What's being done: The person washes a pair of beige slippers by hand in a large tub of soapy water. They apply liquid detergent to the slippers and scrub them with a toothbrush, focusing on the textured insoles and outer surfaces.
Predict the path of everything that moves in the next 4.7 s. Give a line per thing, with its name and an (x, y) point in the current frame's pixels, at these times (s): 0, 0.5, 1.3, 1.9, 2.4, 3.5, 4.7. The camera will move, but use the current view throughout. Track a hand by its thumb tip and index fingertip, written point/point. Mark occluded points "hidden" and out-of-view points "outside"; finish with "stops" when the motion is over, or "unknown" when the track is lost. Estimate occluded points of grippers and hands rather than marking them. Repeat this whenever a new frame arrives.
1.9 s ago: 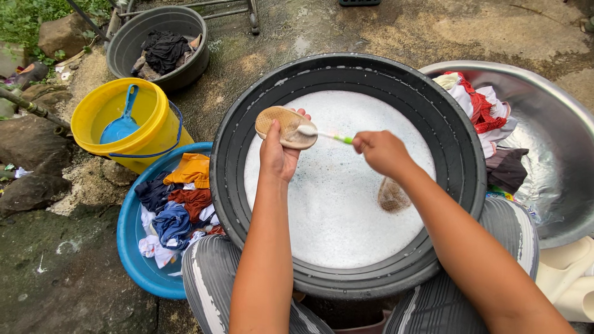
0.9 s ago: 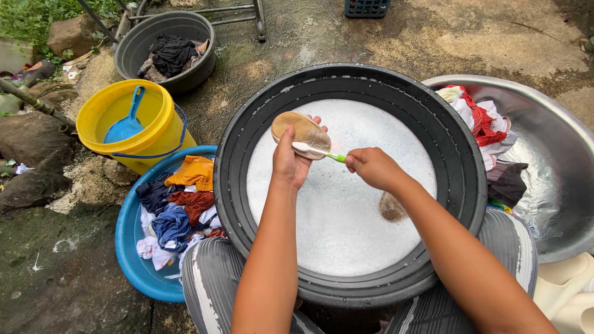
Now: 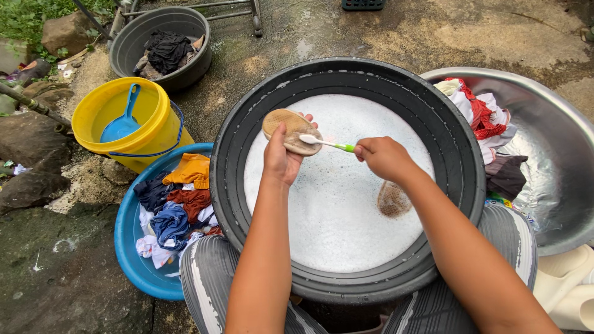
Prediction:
beige slipper: (292, 132) (293, 133) (284, 136) (294, 187) (293, 142) (287, 133) (280, 131)
green and white toothbrush: (338, 146) (339, 145) (338, 152) (381, 148) (336, 143) (321, 156) (334, 151)
left hand: (281, 126)/(302, 116) (281, 128)/(301, 118) (272, 128)/(292, 118) (287, 174)/(279, 180) (289, 133)/(294, 126) (271, 127)/(290, 111) (266, 127)/(280, 117)
right hand: (353, 149)/(360, 164) (353, 149)/(361, 167) (351, 155)/(359, 172) (390, 152)/(394, 162) (350, 152)/(353, 166) (337, 161)/(345, 176) (346, 153)/(354, 168)

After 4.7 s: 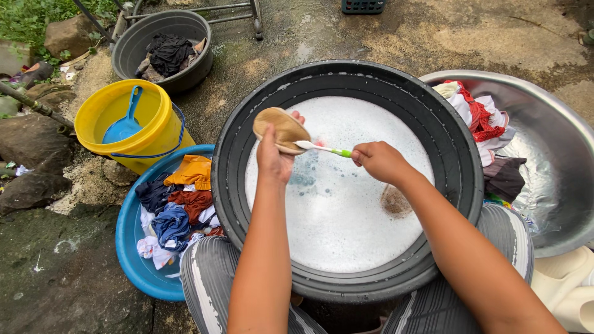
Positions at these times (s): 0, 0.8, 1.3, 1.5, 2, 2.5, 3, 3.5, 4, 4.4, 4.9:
beige slipper: (282, 131) (292, 130) (285, 131) (291, 130) (288, 137) (316, 157) (301, 145) (304, 138) (312, 146) (305, 148) (279, 139)
green and white toothbrush: (336, 151) (322, 156) (337, 147) (337, 141) (380, 136) (335, 136) (324, 155) (314, 152) (327, 139) (341, 137) (329, 156)
left hand: (269, 127)/(283, 117) (278, 125)/(292, 112) (272, 125)/(285, 113) (278, 124)/(294, 114) (289, 130)/(294, 122) (314, 147)/(316, 142) (276, 129)/(291, 127) (275, 131)/(289, 125) (302, 131)/(302, 123) (295, 132)/(298, 126) (260, 127)/(266, 119)
right hand: (348, 153)/(356, 168) (338, 160)/(348, 177) (353, 151)/(358, 166) (352, 147)/(357, 163) (389, 149)/(392, 161) (347, 146)/(351, 162) (337, 162)/(346, 178) (330, 163)/(336, 182) (342, 146)/(348, 165) (356, 142)/(361, 160) (344, 159)/(353, 176)

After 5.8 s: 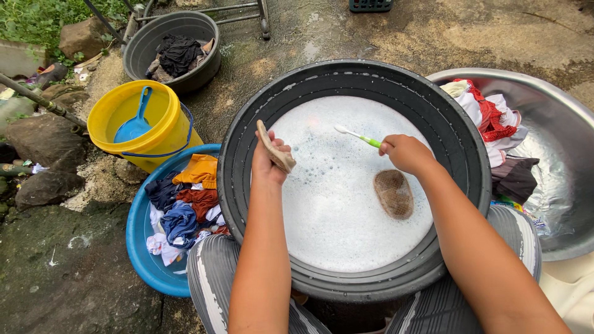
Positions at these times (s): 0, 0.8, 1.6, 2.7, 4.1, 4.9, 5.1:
beige slipper: (275, 148) (324, 143) (328, 147) (333, 137) (322, 137) (333, 147) (296, 130)
green and white toothbrush: (365, 138) (338, 139) (353, 138) (353, 132) (367, 128) (355, 127) (378, 132)
left hand: (256, 128)/(272, 131) (328, 144)/(330, 138) (333, 144)/(335, 137) (323, 127)/(334, 127) (316, 130)/(324, 123) (330, 136)/(335, 124) (287, 122)/(296, 115)
right hand: (383, 149)/(383, 158) (347, 139)/(366, 154) (364, 144)/(365, 153) (363, 136)/(366, 147) (373, 129)/(379, 147) (369, 127)/(375, 148) (385, 134)/(394, 151)

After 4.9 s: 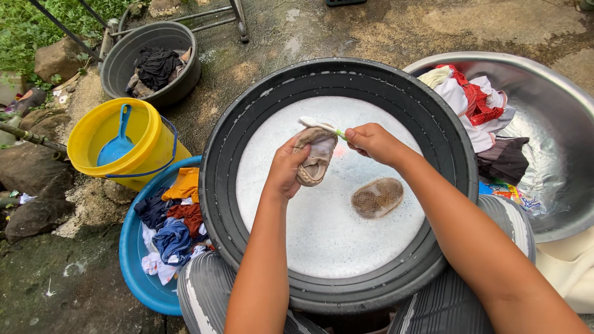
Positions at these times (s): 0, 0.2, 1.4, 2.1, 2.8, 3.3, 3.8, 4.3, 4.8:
beige slipper: (315, 155) (276, 142) (286, 151) (269, 149) (268, 146) (281, 140) (257, 143) (261, 143) (247, 147)
green and white toothbrush: (336, 132) (361, 133) (327, 140) (322, 152) (321, 144) (322, 143) (325, 142) (307, 163) (315, 166)
left hand: (310, 145)/(315, 131) (266, 135)/(275, 126) (273, 135)/(287, 135) (269, 146)/(274, 138) (251, 140)/(266, 125) (264, 131)/(281, 113) (232, 134)/(250, 111) (276, 141)/(259, 119) (249, 153)/(220, 124)
right hand: (350, 131)/(358, 151) (368, 135)/(379, 151) (335, 147)/(345, 163) (334, 152)/(348, 171) (330, 148)/(338, 164) (333, 142)/(347, 159) (336, 138)/(351, 160) (316, 163)/(338, 181) (322, 165)/(343, 184)

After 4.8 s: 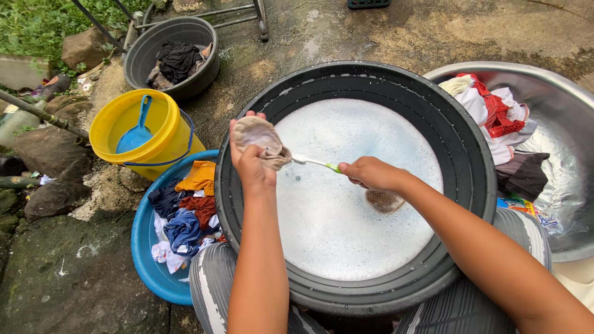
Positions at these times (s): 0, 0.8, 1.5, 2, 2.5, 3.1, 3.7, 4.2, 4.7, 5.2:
beige slipper: (261, 142) (324, 158) (327, 143) (323, 149) (289, 150) (299, 140) (313, 145) (304, 143) (302, 143) (288, 145)
green and white toothbrush: (328, 165) (312, 155) (337, 127) (356, 110) (364, 160) (334, 142) (333, 153) (351, 141) (346, 138) (340, 142)
left hand: (263, 149)/(235, 118) (312, 155)/(305, 129) (326, 161)/(312, 123) (321, 150)/(318, 135) (295, 149)/(298, 142) (291, 134)/(311, 127) (308, 140)/(326, 127) (298, 139)/(316, 128) (293, 139)/(309, 129) (289, 149)/(297, 140)
right hand: (335, 164)/(355, 184) (328, 169)/(329, 162) (335, 154)/(341, 144) (361, 129)/(359, 141) (376, 159)/(379, 165) (344, 140)/(355, 152) (345, 145)/(355, 152) (359, 137)/(368, 143) (361, 133)/(371, 141) (350, 139)/(359, 145)

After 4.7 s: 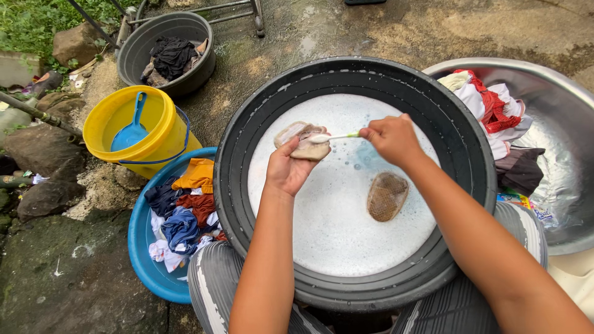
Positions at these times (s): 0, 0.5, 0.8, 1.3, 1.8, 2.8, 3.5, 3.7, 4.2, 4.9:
beige slipper: (303, 141) (289, 143) (293, 142) (304, 172) (303, 175) (241, 149) (212, 167) stops
beige slipper: (387, 197) (387, 197) (387, 197) (387, 197) (387, 197) (387, 197) (332, 158) (313, 158) (296, 147) (277, 140)
green and white toothbrush: (347, 135) (341, 140) (349, 133) (357, 128) (356, 126) (355, 151) (365, 85) (363, 90) hidden hidden
left hand: (294, 137)/(310, 127) (289, 147)/(298, 138) (298, 144)/(301, 129) (299, 169)/(281, 165) (307, 162)/(304, 151) (235, 132)/(230, 133) (327, 148)/(331, 146) (312, 141)/(320, 141) (296, 146)/(299, 126) (262, 127)/(275, 120)
right hand: (362, 131)/(372, 139) (351, 137)/(360, 142) (357, 133)/(366, 139) (372, 122)/(379, 135) (370, 126)/(375, 137) (365, 189)/(381, 164) (340, 130)/(353, 119) (351, 115)/(358, 129) (367, 157)/(351, 140) (332, 142)/(340, 151)

